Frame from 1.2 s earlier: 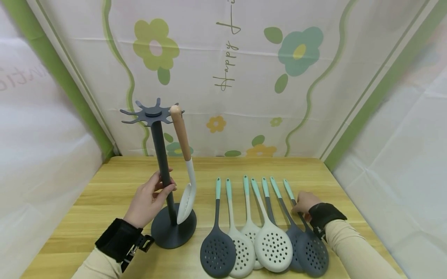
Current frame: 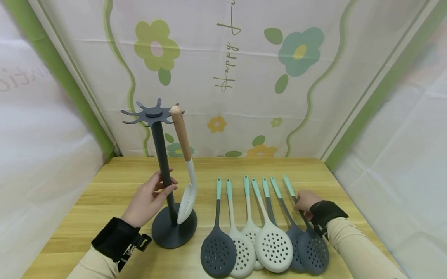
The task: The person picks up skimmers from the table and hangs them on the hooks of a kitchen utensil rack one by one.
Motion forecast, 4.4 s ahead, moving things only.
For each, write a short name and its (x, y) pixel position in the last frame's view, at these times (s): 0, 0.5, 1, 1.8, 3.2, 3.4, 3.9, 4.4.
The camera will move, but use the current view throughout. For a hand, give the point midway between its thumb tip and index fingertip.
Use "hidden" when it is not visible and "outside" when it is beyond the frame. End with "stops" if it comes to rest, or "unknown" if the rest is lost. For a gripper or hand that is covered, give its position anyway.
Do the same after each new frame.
dark gray skimmer with mint handle: (307, 229) (307, 228) (306, 225) (305, 223) (301, 219) stops
right hand: (300, 211) (299, 209) (296, 207) (293, 203) (287, 200) (286, 200) (283, 200) (282, 199)

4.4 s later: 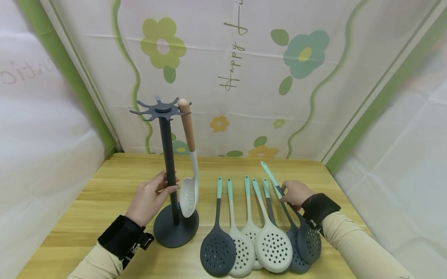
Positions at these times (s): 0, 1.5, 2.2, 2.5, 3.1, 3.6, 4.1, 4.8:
dark gray skimmer with mint handle: (300, 219) (293, 215) (290, 212) (289, 210) (288, 209) (286, 207) (284, 205) (281, 201)
right hand: (283, 200) (275, 196) (271, 192) (270, 191) (268, 190) (267, 189) (265, 185) (263, 182)

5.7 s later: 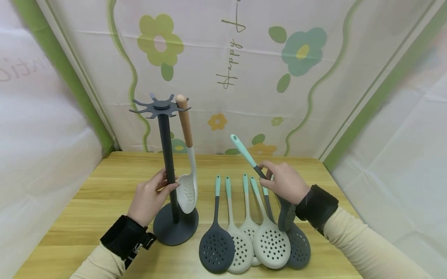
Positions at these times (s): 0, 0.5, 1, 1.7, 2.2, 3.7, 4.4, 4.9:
dark gray skimmer with mint handle: (277, 195) (274, 191) (270, 189) (264, 186) (259, 183) (241, 166) (236, 165) (229, 162)
right hand: (260, 176) (258, 174) (255, 174) (251, 172) (249, 171) (233, 156) (226, 154) (220, 152)

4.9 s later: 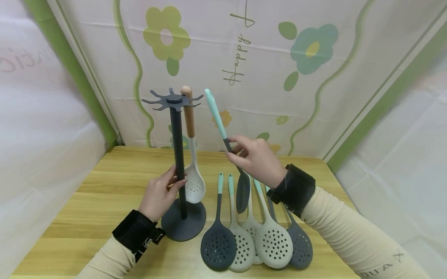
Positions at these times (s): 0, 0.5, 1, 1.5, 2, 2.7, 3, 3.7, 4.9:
dark gray skimmer with mint handle: (235, 160) (232, 159) (231, 159) (227, 159) (224, 160) (219, 161) (217, 160) (212, 159) (206, 158)
right hand: (226, 150) (223, 149) (221, 150) (219, 150) (214, 150) (210, 150) (209, 151) (205, 152) (202, 159)

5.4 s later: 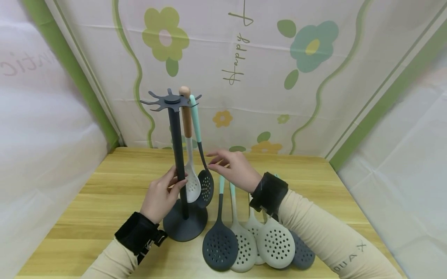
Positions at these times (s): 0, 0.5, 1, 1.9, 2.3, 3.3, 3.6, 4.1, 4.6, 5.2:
right hand: (207, 162) (216, 164) (224, 166) (232, 172) (236, 173) (248, 179) (250, 181) (257, 182) (265, 184) (272, 189)

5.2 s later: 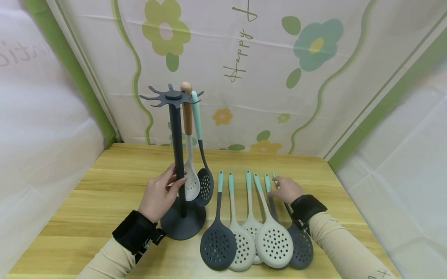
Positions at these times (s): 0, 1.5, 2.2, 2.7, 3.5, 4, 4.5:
dark gray skimmer with mint handle: (294, 226) (294, 225) (294, 224) (294, 224) (295, 220) (298, 215) (300, 207)
right hand: (271, 189) (283, 203) (285, 208) (288, 209) (288, 202) (291, 197) (293, 187)

